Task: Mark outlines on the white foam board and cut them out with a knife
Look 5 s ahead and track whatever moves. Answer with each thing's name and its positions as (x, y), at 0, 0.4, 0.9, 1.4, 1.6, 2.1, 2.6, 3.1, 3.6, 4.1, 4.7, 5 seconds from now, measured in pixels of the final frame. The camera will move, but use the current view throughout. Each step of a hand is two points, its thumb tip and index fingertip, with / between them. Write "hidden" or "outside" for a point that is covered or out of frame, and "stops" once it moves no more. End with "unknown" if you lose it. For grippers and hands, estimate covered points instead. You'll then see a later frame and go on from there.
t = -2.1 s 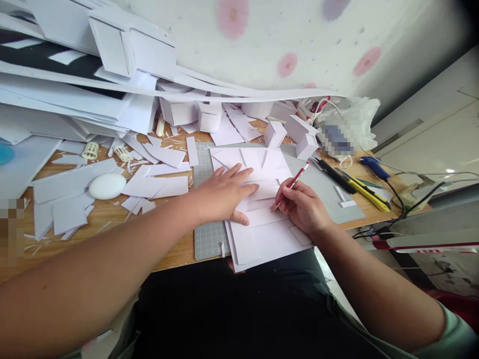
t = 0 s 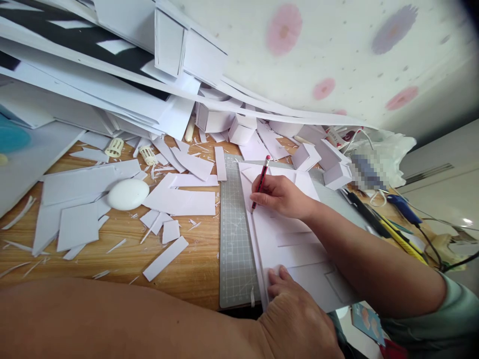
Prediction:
red and black pencil: (260, 183) (259, 182) (259, 178) (252, 169) (252, 169) (256, 167) (257, 168) (267, 171) (243, 182) (236, 181) (228, 165) (228, 161)
left hand: (298, 305)/(296, 293) (304, 273)/(298, 270) (278, 238)/(274, 231) (280, 237)/(277, 223) (278, 239)/(277, 224) (276, 239)/(276, 230) (280, 239)/(285, 218) (281, 239)/(284, 219) (279, 237)/(283, 219) (280, 238)/(285, 219) (280, 243)/(284, 219) (280, 244)/(285, 219)
right hand: (251, 198)/(256, 200) (250, 194)/(255, 197) (250, 189)/(254, 192) (245, 180)/(251, 181) (246, 180)/(252, 182) (248, 177)/(253, 178) (249, 177)/(255, 179) (261, 181)/(264, 182) (251, 188)/(248, 189) (243, 189)/(243, 189) (233, 174)/(233, 174) (231, 169)/(231, 169)

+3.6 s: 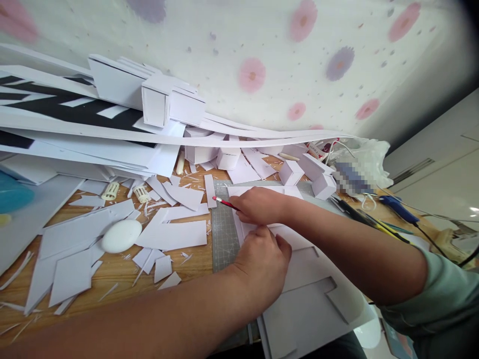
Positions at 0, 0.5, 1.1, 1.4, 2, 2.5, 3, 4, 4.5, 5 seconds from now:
red and black pencil: (233, 206) (227, 207) (218, 193) (217, 189) (219, 184) (221, 179) (228, 175) (223, 179) (225, 178) (227, 176)
right hand: (241, 211)/(239, 213) (234, 213)/(235, 213) (223, 200)/(224, 200) (221, 196)/(221, 196) (221, 191)/(223, 190) (223, 190)/(225, 189) (224, 184)/(228, 185) (224, 190)/(225, 190) (223, 187)/(226, 188) (225, 185)/(229, 186)

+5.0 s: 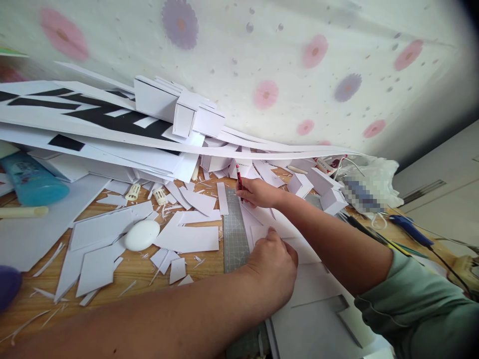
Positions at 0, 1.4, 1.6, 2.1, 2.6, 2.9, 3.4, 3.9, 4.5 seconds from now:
red and black pencil: (240, 184) (259, 181) (259, 181) (268, 189) (272, 196) (267, 196) (268, 195) (265, 181) (267, 177)
right hand: (237, 193)/(241, 194) (252, 187)/(255, 189) (253, 188)/(256, 189) (261, 196)/(263, 198) (268, 203)/(270, 207) (265, 204)/(267, 208) (264, 201)/(267, 204) (262, 187)/(265, 190) (263, 184)/(265, 186)

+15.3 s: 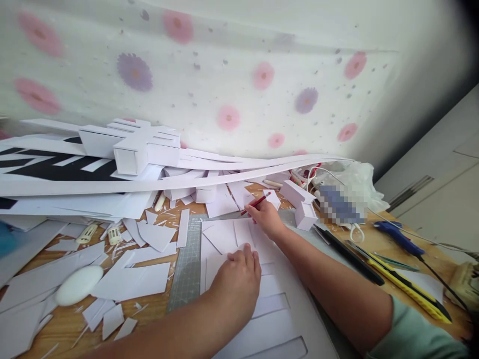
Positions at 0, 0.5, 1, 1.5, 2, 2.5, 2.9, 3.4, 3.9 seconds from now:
red and black pencil: (255, 204) (251, 208) (255, 208) (257, 206) (259, 204) (259, 205) (260, 210) (263, 223) (258, 222)
left hand: (245, 280)/(257, 255) (249, 280)/(258, 256) (247, 278)/(257, 255) (238, 274)/(254, 253) (236, 273)/(255, 252) (237, 273)/(255, 252) (238, 275)/(255, 253) stops
right hand: (246, 207)/(248, 213) (242, 210)/(244, 217) (248, 211)/(247, 215) (252, 211)/(251, 215) (254, 210)/(252, 212) (255, 210)/(253, 213) (255, 216)/(253, 219) (259, 230)/(259, 237) (254, 229)/(256, 234)

